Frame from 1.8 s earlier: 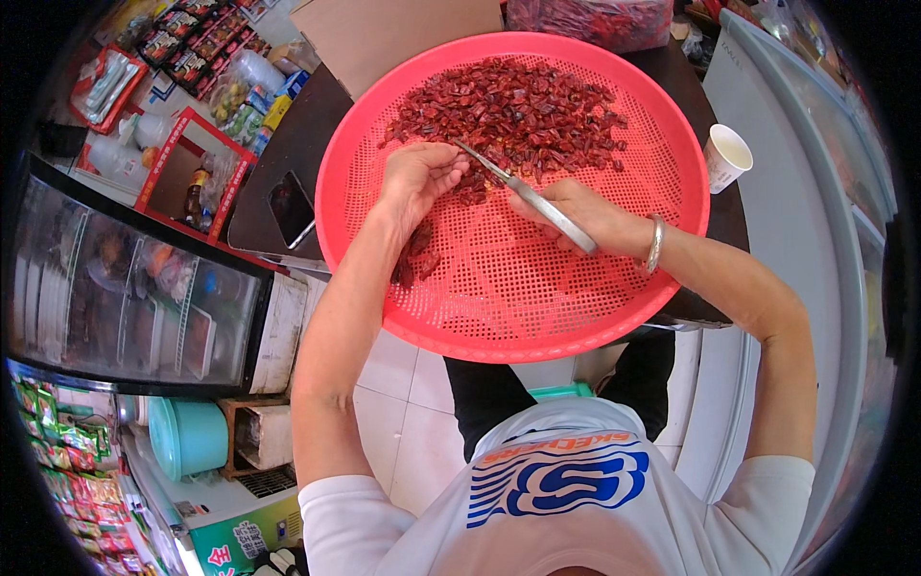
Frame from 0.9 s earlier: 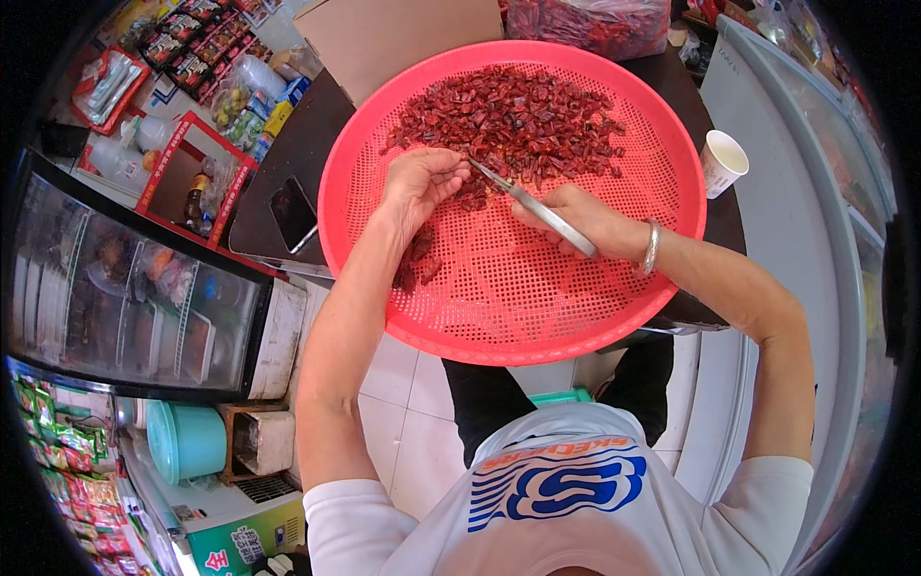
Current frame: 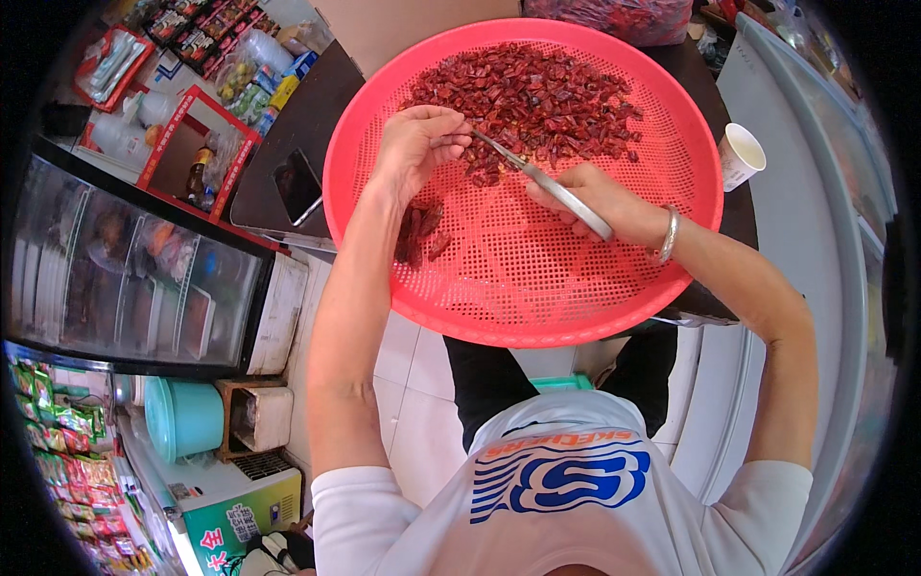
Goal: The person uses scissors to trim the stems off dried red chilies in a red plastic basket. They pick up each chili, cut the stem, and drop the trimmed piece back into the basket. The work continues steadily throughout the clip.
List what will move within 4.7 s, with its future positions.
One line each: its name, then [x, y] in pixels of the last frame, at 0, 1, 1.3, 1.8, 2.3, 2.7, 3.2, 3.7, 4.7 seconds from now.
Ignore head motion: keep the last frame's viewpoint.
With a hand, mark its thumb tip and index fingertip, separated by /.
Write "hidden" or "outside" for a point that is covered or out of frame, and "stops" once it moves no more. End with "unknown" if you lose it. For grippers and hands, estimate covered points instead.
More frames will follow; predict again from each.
small bunch of dried red chilies: hidden hidden hidden [423, 205] [423, 187] [436, 157] [447, 138] [454, 128] [454, 118]
left hand: [457, 114]/[459, 117] [430, 186]/[420, 176] [427, 196]/[419, 186] [424, 200]/[423, 193] [430, 176]/[424, 172] [439, 140]/[440, 137] [433, 121]/[438, 122] [443, 129]/[442, 120] [446, 122]/[446, 119]

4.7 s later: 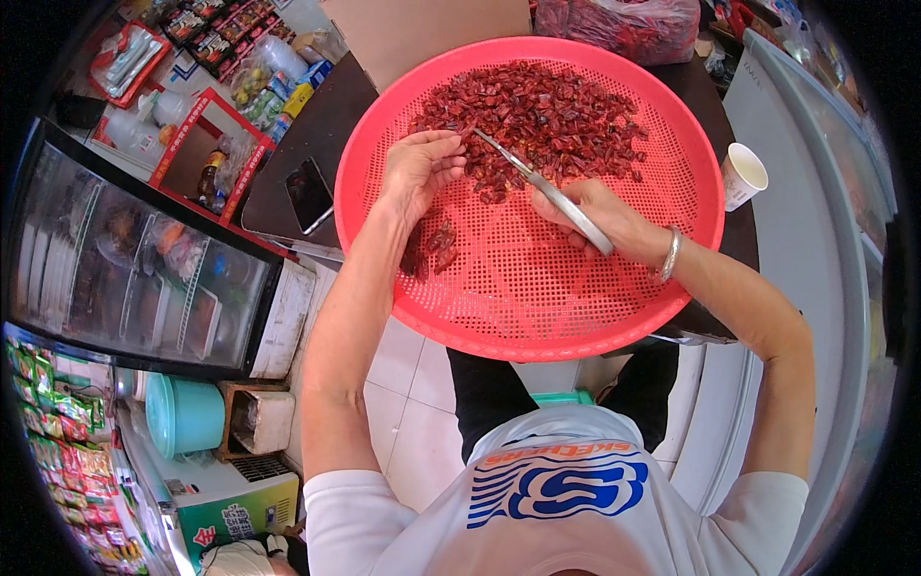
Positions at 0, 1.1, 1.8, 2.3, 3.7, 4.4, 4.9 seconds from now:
silver metal scissors: [541, 184] [544, 185] [546, 189] [546, 184] [552, 157] [550, 161] [555, 165]
small bunch of dried red chilies: [463, 135] [473, 145] [476, 149] [480, 143] [492, 126] stops
left hand: [456, 139]/[455, 136] [469, 147]/[469, 141] [469, 147]/[472, 146] [475, 144]/[477, 144] [485, 126]/[486, 124] stops
right hand: [531, 195]/[563, 235] [535, 196]/[568, 232] [534, 198]/[569, 236] [540, 198]/[569, 228] [547, 168]/[568, 193] stops

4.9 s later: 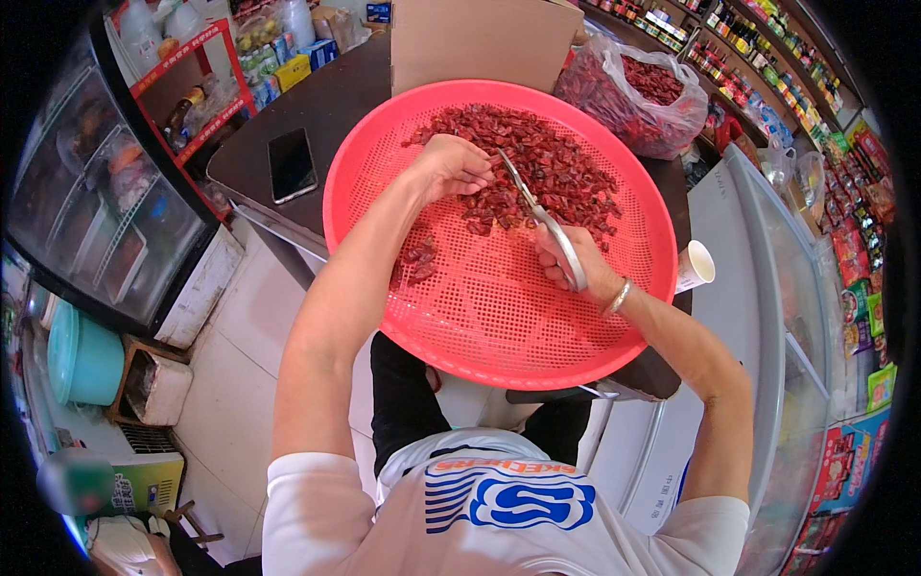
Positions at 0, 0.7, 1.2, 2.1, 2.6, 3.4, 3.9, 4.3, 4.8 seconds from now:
silver metal scissors: [544, 217] [540, 217] [538, 216] [537, 215] [533, 167] [519, 187] [510, 196] stops
small bunch of dried red chilies: [491, 163] [487, 160] [486, 160] [476, 144] [456, 131] [452, 129] stops
left hand: [488, 165]/[487, 159] [485, 164]/[482, 159] [483, 164]/[480, 159] [467, 137]/[469, 139] [451, 128]/[453, 127] [444, 125]/[445, 123] stops
right hand: [537, 224]/[543, 250] [532, 228]/[538, 250] [529, 226]/[536, 250] [536, 223]/[536, 251] [529, 170]/[524, 200] [516, 202]/[512, 224] [501, 216]/[510, 237] [503, 209]/[508, 227] [504, 206]/[510, 226]

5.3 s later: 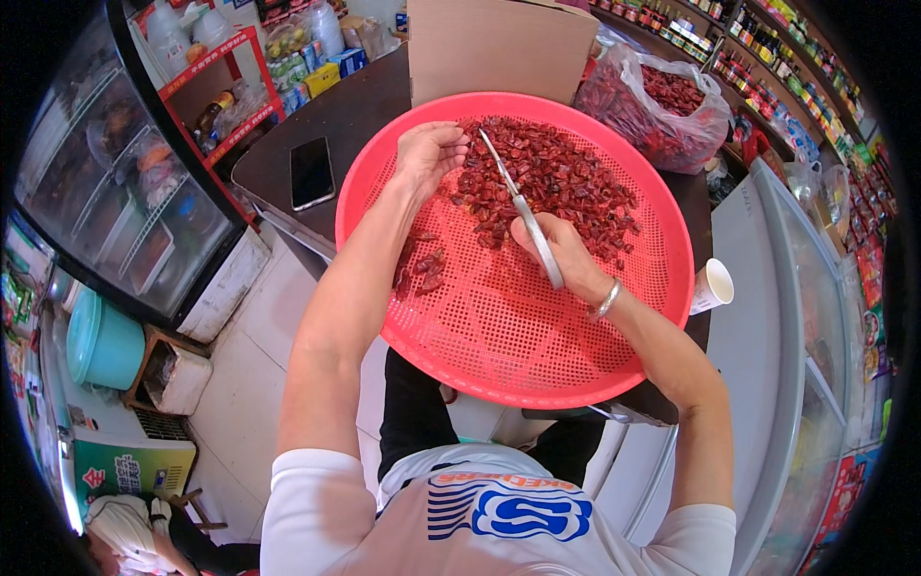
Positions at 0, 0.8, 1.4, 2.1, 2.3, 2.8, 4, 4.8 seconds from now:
small bunch of dried red chilies: [466, 132] [474, 132] [476, 135] [478, 137] [478, 138] [478, 138] [483, 145] [484, 149]
left hand: [457, 130]/[456, 126] [465, 133]/[468, 129] [469, 136]/[472, 133] [474, 140]/[478, 137] [475, 141]/[478, 138] [474, 145]/[477, 142] stops

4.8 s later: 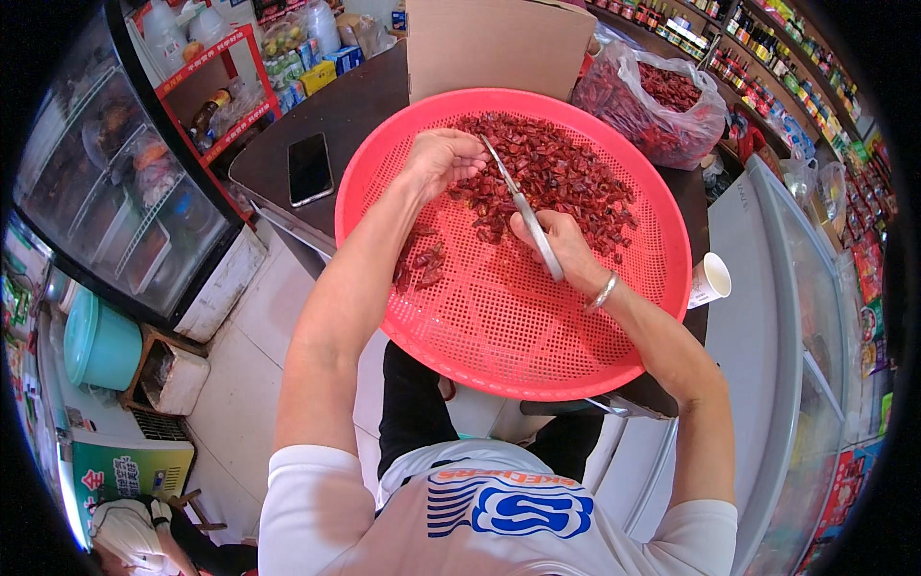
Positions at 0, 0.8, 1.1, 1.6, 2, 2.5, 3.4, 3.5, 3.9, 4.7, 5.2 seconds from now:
small bunch of dried red chilies: [482, 144] [481, 148] [480, 150] [479, 153] [478, 156] [477, 157] [458, 151] [454, 147] [467, 150] hidden hidden
left hand: [477, 145]/[479, 142] [476, 149]/[477, 147] [475, 151]/[476, 150] [475, 155]/[477, 153] [474, 157]/[476, 156] [474, 158]/[475, 158] [451, 143]/[455, 142] [448, 140]/[452, 139] [463, 153]/[464, 151] [414, 225]/[426, 211] [423, 224]/[432, 212]

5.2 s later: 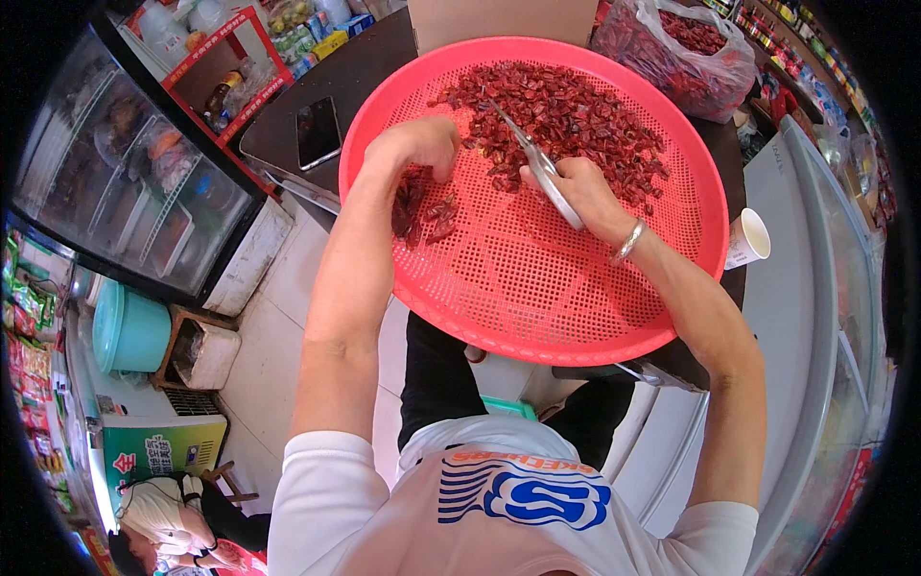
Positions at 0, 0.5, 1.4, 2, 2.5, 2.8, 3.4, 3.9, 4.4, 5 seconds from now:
small bunch of dried red chilies: [432, 174] [468, 127] [466, 97] [466, 100] [464, 97] [467, 95] [474, 101] stops
left hand: [438, 177]/[447, 165] [469, 116]/[466, 112] [458, 102]/[459, 94] [456, 101]/[457, 93] [455, 98]/[456, 91] [455, 97]/[457, 89] [463, 104]/[465, 97] [467, 108]/[471, 101] stops

